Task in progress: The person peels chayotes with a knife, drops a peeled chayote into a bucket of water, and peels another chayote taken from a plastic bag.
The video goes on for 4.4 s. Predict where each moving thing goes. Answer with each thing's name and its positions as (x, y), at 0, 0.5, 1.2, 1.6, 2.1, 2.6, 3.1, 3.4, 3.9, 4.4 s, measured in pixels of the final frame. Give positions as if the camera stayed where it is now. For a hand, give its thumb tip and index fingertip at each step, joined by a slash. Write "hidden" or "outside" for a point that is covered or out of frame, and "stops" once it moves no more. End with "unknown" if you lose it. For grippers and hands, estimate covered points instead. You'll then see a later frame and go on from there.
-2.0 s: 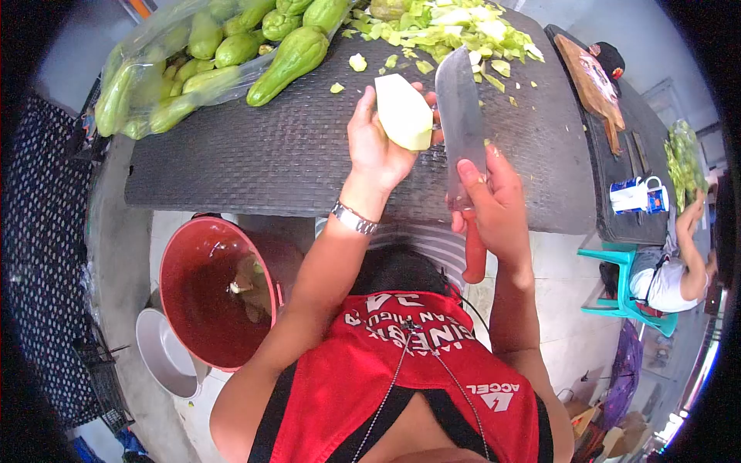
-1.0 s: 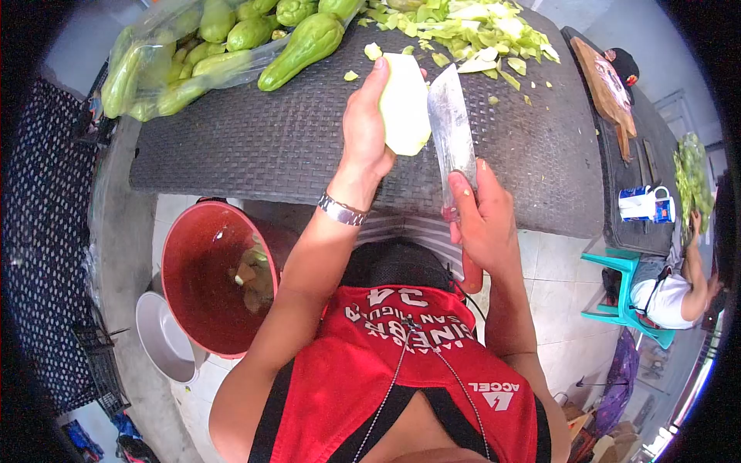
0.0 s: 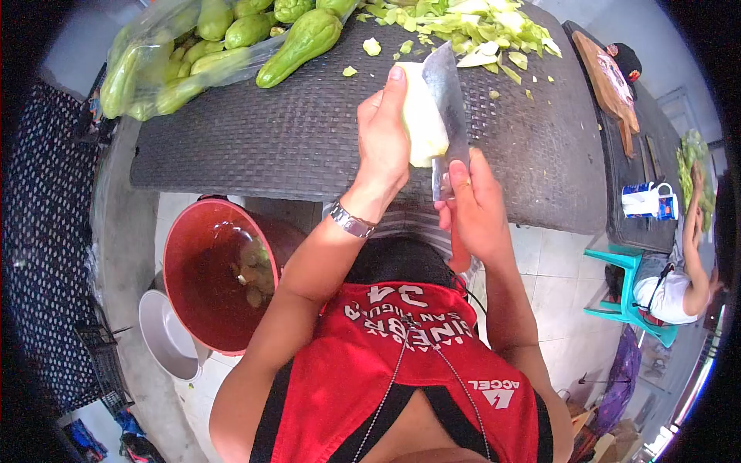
large knife with red handle: (454, 150) (455, 163) (474, 132) (478, 123) (399, 167) (398, 167) (394, 165) (398, 162) (405, 154) (404, 128)
peeled pale chayote: (423, 113) (430, 119) (405, 119) (385, 98) (383, 107) (384, 108) (378, 107) (377, 105) (407, 127) (404, 117)
left hand: (393, 66)/(434, 87) (393, 76)/(436, 94) (349, 87)/(396, 82) (323, 73)/(398, 66) (312, 86)/(403, 82) (317, 84)/(407, 86) (302, 85)/(398, 84) (297, 85)/(406, 76) (328, 113)/(433, 102) (350, 103)/(407, 89)
right hand: (453, 161)/(452, 170) (451, 178)/(452, 189) (473, 138)/(465, 148) (453, 145)/(462, 168) (383, 202)/(416, 168) (386, 195)/(419, 172) (389, 196)/(425, 164) (390, 194)/(429, 164) (403, 185)/(437, 138) (412, 149)/(445, 111)

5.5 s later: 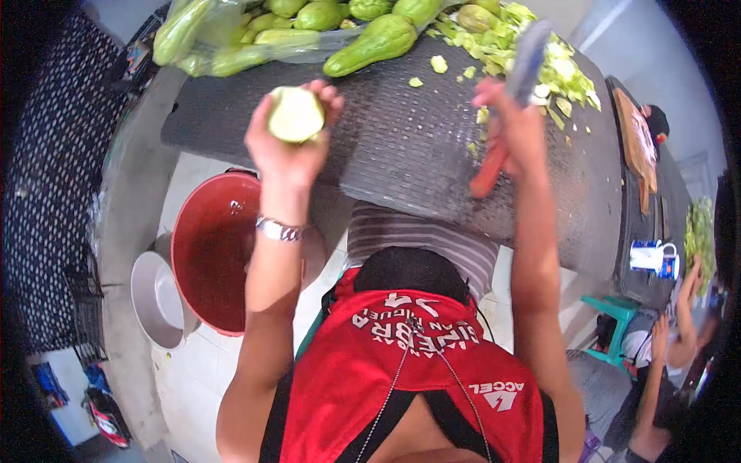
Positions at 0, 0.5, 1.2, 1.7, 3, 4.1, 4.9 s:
large knife with red handle: (513, 102) (441, 125) (454, 114) (562, 86) (560, 136) (551, 87) (575, 126)
peeled pale chayote: (295, 115) (371, 105) (299, 117) (221, 266) hidden hidden hidden
long green chayote: (373, 44) (373, 44) (373, 44) (373, 44) (399, 29) (500, 116) (508, 124)
left hand: (271, 98)/(304, 81) (338, 83)/(385, 79) (270, 102)/(293, 90) (217, 252)/(219, 256) (423, 16)/outside (514, 139)/(506, 104) (516, 143)/(505, 104)
right hand: (488, 83)/(482, 95) (385, 151)/(394, 142) (416, 117)/(416, 129) (539, 81)/(543, 81) (539, 149)/(527, 148) (543, 129)/(570, 132) (579, 126)/(586, 148)

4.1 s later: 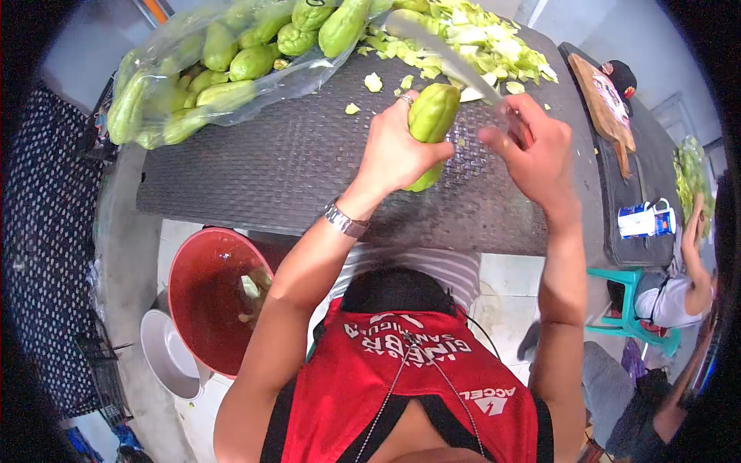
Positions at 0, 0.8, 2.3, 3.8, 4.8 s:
large knife with red handle: (475, 83) (525, 110) (428, 101) (464, 81) (452, 121)
long green chayote: (430, 130) (439, 136) (415, 82) (419, 99) (425, 93)
left hand: (451, 149)/(436, 113) (453, 152)/(435, 114) (434, 125)/(420, 85) (438, 135)/(414, 85) (417, 150)/(419, 94)
right hand: (471, 135)/(509, 126) (529, 110)/(544, 130) (436, 122)/(465, 110) (474, 84)/(488, 105) (467, 136)/(481, 127)

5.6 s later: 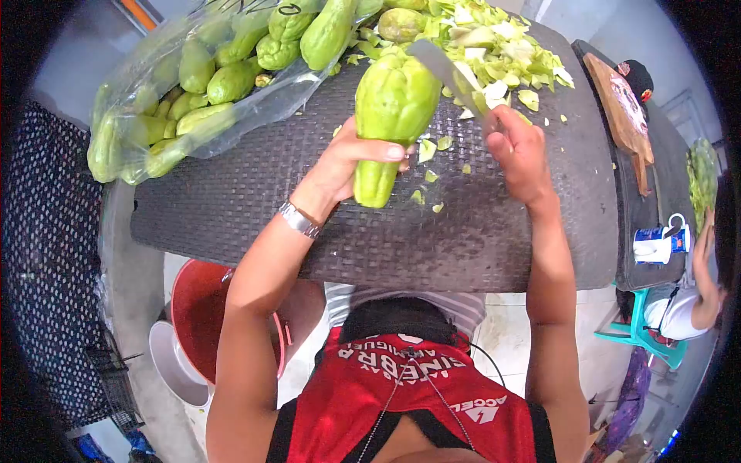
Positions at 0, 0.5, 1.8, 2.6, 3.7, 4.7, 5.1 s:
large knife with red handle: (472, 98) (420, 143) (480, 97) (501, 88) (510, 74) (392, 130) (387, 138)
long green chayote: (391, 113) (409, 126) (409, 125) (413, 129) (410, 141) (385, 91) (386, 93)
left hand: (401, 157)/(413, 119) (429, 168)/(415, 117) (427, 154)/(389, 98) (446, 167)/(403, 105) (381, 98)/(425, 114) (353, 66)/(398, 70) (357, 65)/(402, 73)
right hand: (475, 138)/(491, 134) (430, 169)/(466, 150) (483, 105)/(495, 130) (479, 80)/(486, 114) (510, 71)/(492, 104) (408, 162)/(442, 137) (407, 168)/(436, 136)

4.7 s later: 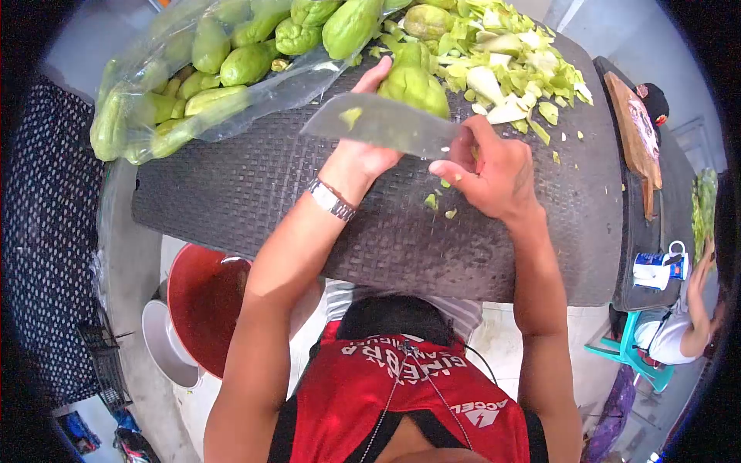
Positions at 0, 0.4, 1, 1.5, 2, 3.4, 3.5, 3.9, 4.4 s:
large knife with red handle: (417, 133) (410, 140) (420, 133) (450, 119) (462, 112) (459, 111) (468, 104) (456, 113) (462, 113)
long green chayote: (411, 90) (414, 94) (423, 88) (416, 102) (422, 106) (435, 119) (441, 119) stops
left hand: (381, 60)/(426, 70) (386, 61)/(431, 74) (389, 64)/(435, 71) (379, 64)/(429, 71) (381, 71)/(439, 77) (407, 86)/(444, 88) (417, 90)/(458, 92) (406, 91)/(444, 86) (412, 92)/(454, 91)
right hand: (430, 167)/(466, 145) (428, 173)/(459, 143) (440, 166)/(479, 146) (462, 149)/(486, 143) (475, 140)/(493, 136) (471, 133)/(490, 137) (480, 127)/(501, 134) (471, 136)/(485, 142) (476, 136)/(492, 136)

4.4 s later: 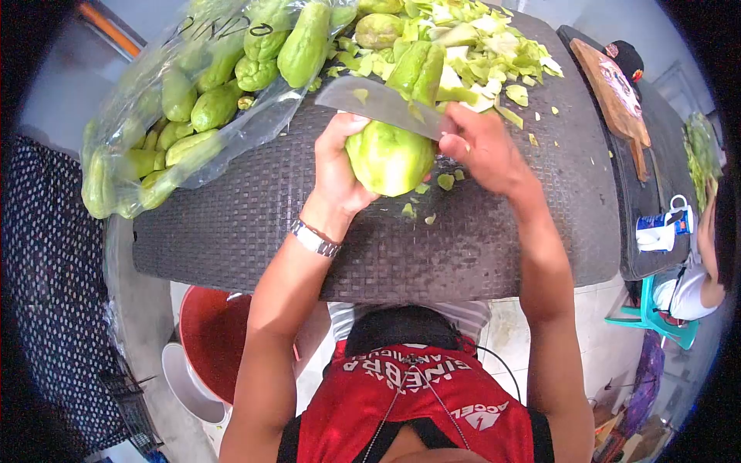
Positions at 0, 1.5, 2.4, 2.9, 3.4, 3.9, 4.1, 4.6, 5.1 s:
large knife with red handle: (417, 118) (449, 84) (451, 18) (446, 99) (469, 96) (508, 94) (503, 99) (497, 104) (520, 88)
long green chayote: (396, 133) (391, 123) (370, 117) (399, 130) (366, 118) (361, 118) (365, 120) (369, 123) (364, 120)
left hand: (354, 111)/(403, 97) (348, 97)/(415, 98) (344, 91)/(383, 89) (377, 132)/(411, 110) (343, 99)/(380, 91) (339, 95)/(375, 90) (345, 96)/(379, 92) stops
right hand: (432, 138)/(454, 133) (453, 96)/(471, 111) (435, 13)/(426, 56) (461, 119)/(477, 128) (473, 103)/(499, 133) (509, 105)/(513, 118) (508, 114)/(513, 114) (502, 113)/(508, 119) (520, 99)/(527, 99)

